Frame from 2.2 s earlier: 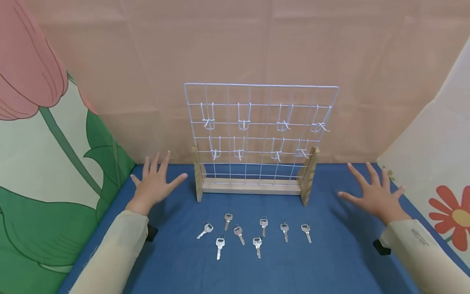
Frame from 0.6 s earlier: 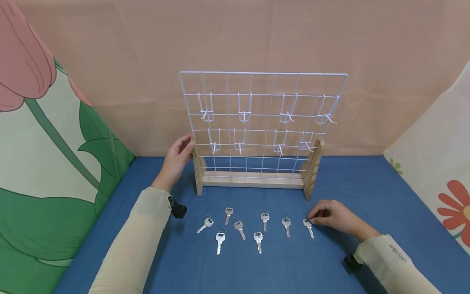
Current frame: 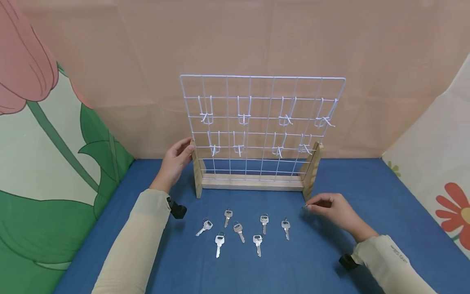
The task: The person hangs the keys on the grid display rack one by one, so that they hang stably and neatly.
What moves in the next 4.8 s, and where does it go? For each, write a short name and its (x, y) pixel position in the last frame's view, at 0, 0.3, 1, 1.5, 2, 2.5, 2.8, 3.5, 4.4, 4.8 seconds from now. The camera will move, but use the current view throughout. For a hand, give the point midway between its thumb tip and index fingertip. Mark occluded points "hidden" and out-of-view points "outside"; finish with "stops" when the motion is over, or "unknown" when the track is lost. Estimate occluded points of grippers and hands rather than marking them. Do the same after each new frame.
silver key: (306, 208) (305, 196) (331, 146) (324, 137) (321, 131) stops
silver key: (286, 228) (286, 228) (286, 228) (286, 228) (286, 228) (286, 228) (286, 228) (285, 216) (311, 166) (306, 163)
right hand: (303, 206) (303, 187) (335, 131) (329, 123) (322, 142) (285, 208) (284, 219) (283, 206) (314, 158) (309, 154)

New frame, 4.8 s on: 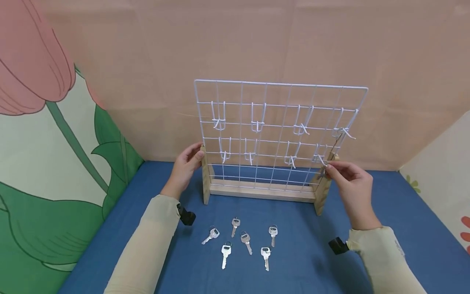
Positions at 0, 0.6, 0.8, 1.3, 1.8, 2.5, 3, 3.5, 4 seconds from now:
silver key: (273, 234) (273, 234) (273, 234) (273, 234) (273, 233) (279, 212) (293, 189) (304, 156) (302, 145)
right hand: (324, 164) (323, 169) (318, 181) (275, 223) (272, 226) (277, 211) (294, 179) (308, 147) (306, 135)

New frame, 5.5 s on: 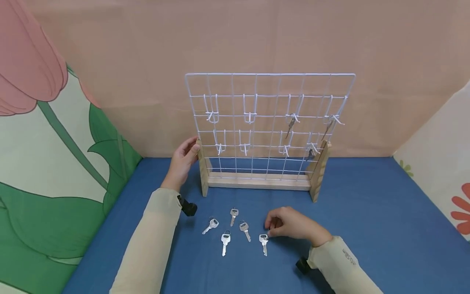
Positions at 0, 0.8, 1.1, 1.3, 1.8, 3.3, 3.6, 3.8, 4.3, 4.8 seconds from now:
silver key: (264, 243) (262, 242) (261, 233) (261, 212) (284, 178) (283, 155) stops
right hand: (264, 231) (263, 235) (260, 224) (261, 210) (282, 170) (274, 178) (257, 199) (245, 215) (238, 222) (239, 224)

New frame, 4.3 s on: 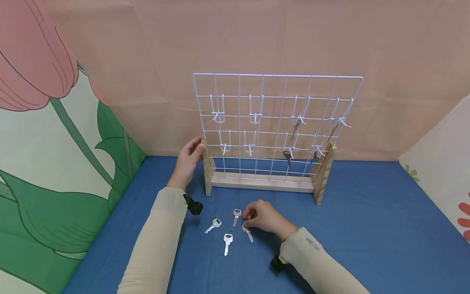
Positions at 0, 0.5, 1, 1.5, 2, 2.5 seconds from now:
silver key: (248, 232) (247, 233) (247, 213) (254, 173) (252, 143) (253, 133)
right hand: (241, 222) (242, 224) (244, 212) (255, 162) (254, 132) (254, 123)

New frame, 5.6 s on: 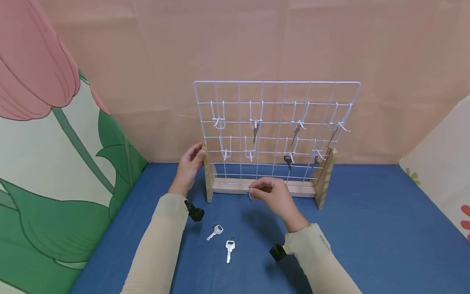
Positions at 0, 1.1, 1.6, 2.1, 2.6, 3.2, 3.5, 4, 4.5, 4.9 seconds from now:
silver key: (250, 194) (252, 166) (251, 159) stops
silver key: (229, 249) (229, 249) (229, 249) (229, 249) (229, 249) (229, 250) (230, 249) (233, 237) (235, 199) (232, 171)
right hand: (246, 190) (250, 159) (251, 156) (238, 198) (232, 238) (229, 242) (230, 241) (231, 225) (232, 193) (229, 162)

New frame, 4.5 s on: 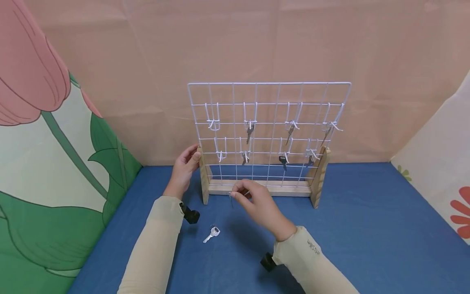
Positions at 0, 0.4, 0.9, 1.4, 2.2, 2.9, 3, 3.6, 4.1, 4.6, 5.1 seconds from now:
silver key: (231, 200) (228, 173) (212, 142) (212, 132) stops
silver key: (213, 234) (213, 234) (213, 234) (213, 234) (213, 234) (212, 234) (211, 234) (216, 205) (221, 179) (219, 169) (221, 164)
right hand: (228, 194) (225, 163) (210, 134) (210, 128) (217, 210) (212, 226) (211, 224) (214, 198) (220, 172) (218, 161) (220, 161)

